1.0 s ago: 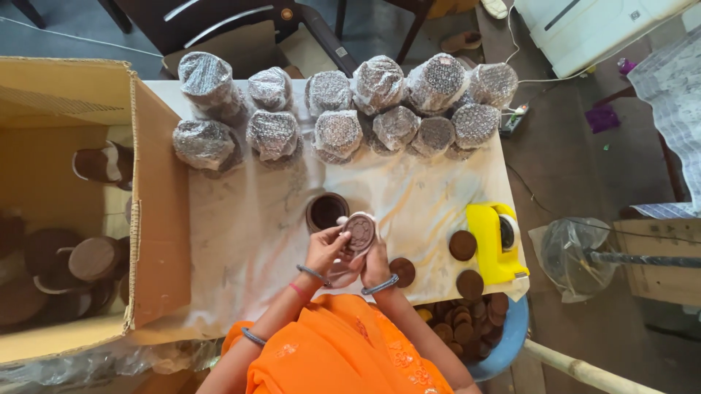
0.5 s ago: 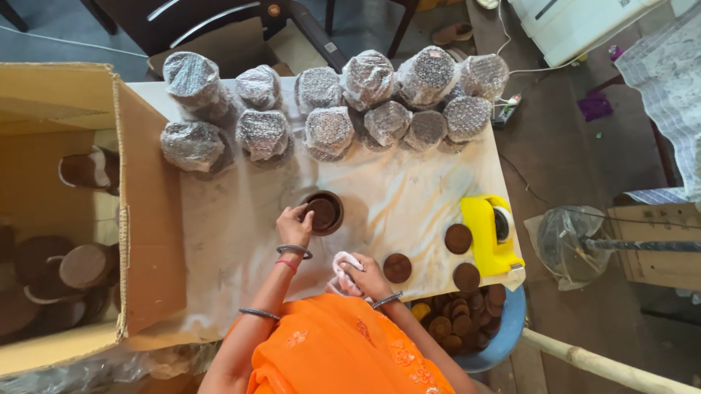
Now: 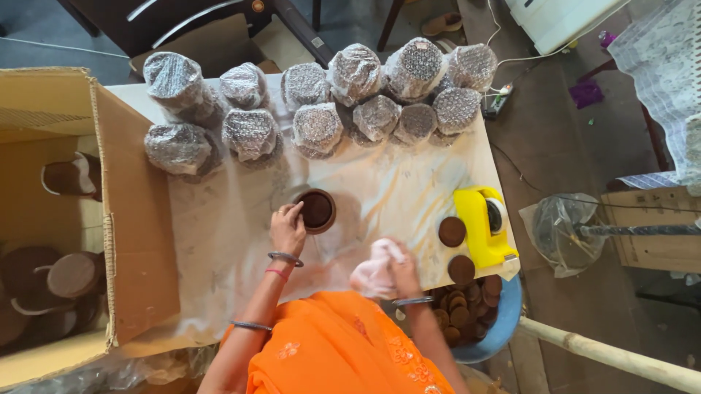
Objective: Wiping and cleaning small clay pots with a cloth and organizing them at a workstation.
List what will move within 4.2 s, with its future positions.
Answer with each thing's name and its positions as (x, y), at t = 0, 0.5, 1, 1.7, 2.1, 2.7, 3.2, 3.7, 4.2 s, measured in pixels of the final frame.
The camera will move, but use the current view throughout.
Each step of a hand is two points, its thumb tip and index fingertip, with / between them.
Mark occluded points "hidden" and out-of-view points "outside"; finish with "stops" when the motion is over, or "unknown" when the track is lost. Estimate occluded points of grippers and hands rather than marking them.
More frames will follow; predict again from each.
round brown clay lid: (392, 264) (391, 265) (385, 259) (344, 228) stops
pale pink wiping cloth: (376, 270) (408, 212) (399, 216) (351, 207) (347, 219) (359, 214) (359, 224) (356, 218) (353, 214)
left hand: (299, 213)/(301, 202) (387, 283)/(397, 251) (382, 273)/(393, 249) (324, 208)/(356, 203) (326, 210)/(351, 201) (323, 216)/(343, 216) (327, 212)/(350, 199) stops
right hand: (389, 253)/(385, 238) (419, 203)/(422, 189) (393, 225)/(394, 208) (344, 220)/(347, 199) (344, 234)/(344, 213) (355, 220)/(359, 202) (356, 229)/(361, 212) (352, 223)/(354, 207) (349, 221)/(352, 206)

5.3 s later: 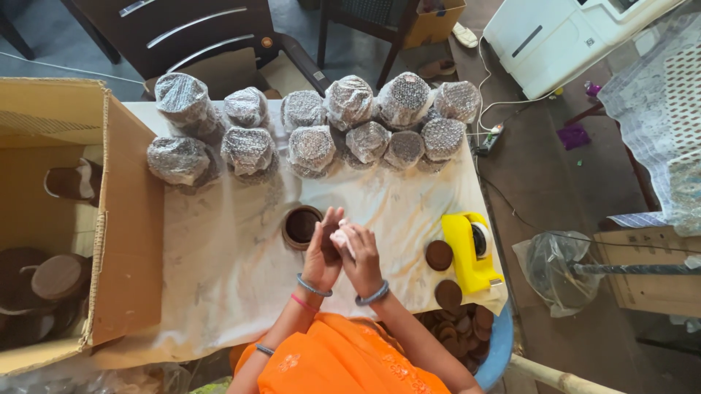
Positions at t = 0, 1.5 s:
pale pink wiping cloth: (342, 236) (342, 222)
left hand: (318, 224)/(334, 209) (322, 228)/(338, 225)

